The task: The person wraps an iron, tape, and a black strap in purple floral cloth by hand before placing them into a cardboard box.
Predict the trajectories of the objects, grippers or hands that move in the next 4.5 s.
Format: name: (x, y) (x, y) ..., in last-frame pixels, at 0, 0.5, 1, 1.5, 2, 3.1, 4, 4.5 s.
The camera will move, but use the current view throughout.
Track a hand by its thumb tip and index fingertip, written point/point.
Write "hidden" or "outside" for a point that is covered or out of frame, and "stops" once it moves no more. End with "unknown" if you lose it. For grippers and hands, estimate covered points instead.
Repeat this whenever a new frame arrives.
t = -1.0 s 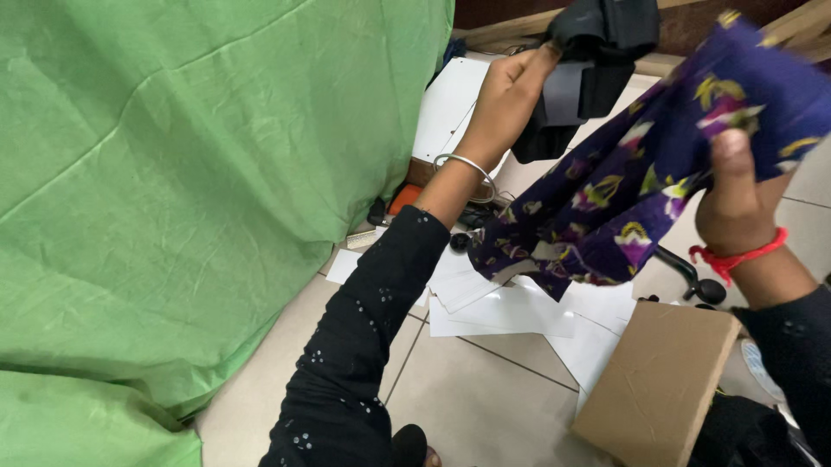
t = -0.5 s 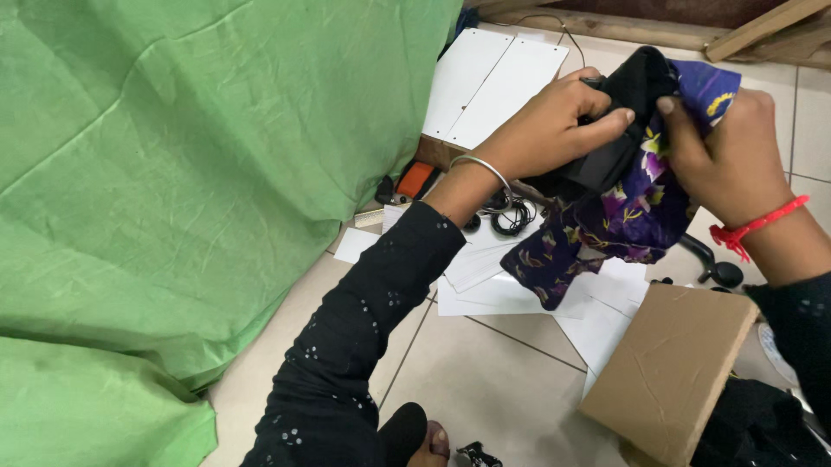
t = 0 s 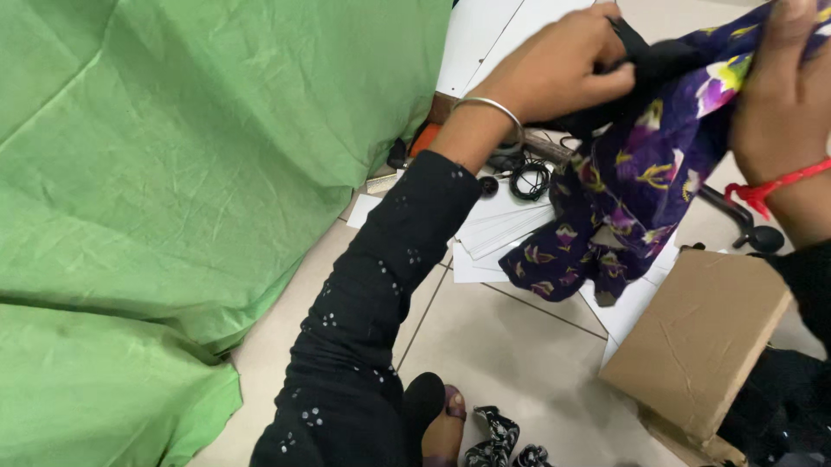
purple floral cloth: (636, 182) (572, 276) (572, 276) (572, 276) (572, 276) (572, 276) (555, 268) (642, 140)
black padded strap: (630, 75) (736, 119) outside outside hidden hidden hidden hidden
black curved rod: (723, 205) (723, 205) (723, 205) (723, 205) (723, 205) (679, 207) (514, 114) (629, 50)
left hand: (635, 75)/(586, 78) (750, 83)/(727, 92) outside (700, 211)/(705, 187) (532, 214)/(524, 206) (576, 215)/(572, 211) (519, 65)/(516, 88) (681, 6)/(658, 52)
right hand: (741, 55)/(733, 98) (702, 165)/(711, 96) outside outside (718, 254)/(718, 233) (695, 254)/(712, 268) (611, 308)/(578, 266) (668, 108)/(655, 67)

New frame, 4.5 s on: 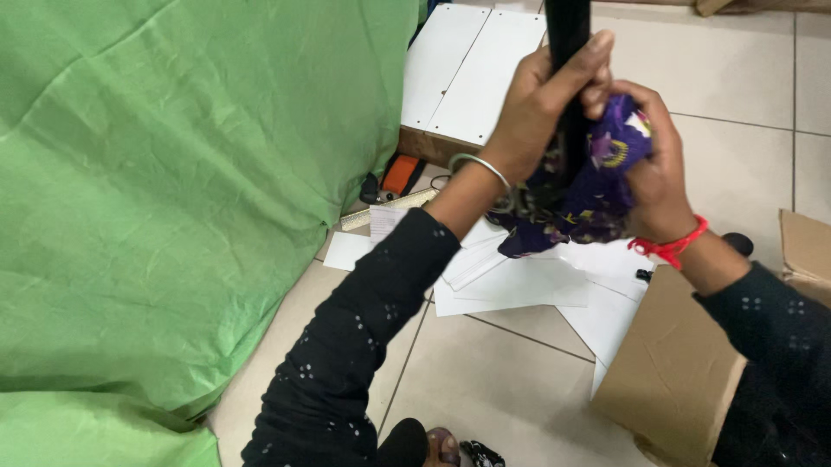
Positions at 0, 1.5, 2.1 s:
purple floral cloth: (597, 182) (615, 243) (758, 206)
black curved rod: (569, 104) (687, 82) (764, 93)
left hand: (613, 59)/(599, 99) (706, 66)/(700, 78) (727, 175)/(680, 124)
right hand: (618, 147)/(601, 109) (672, 98)/(647, 123) (808, 56)/(761, 73)

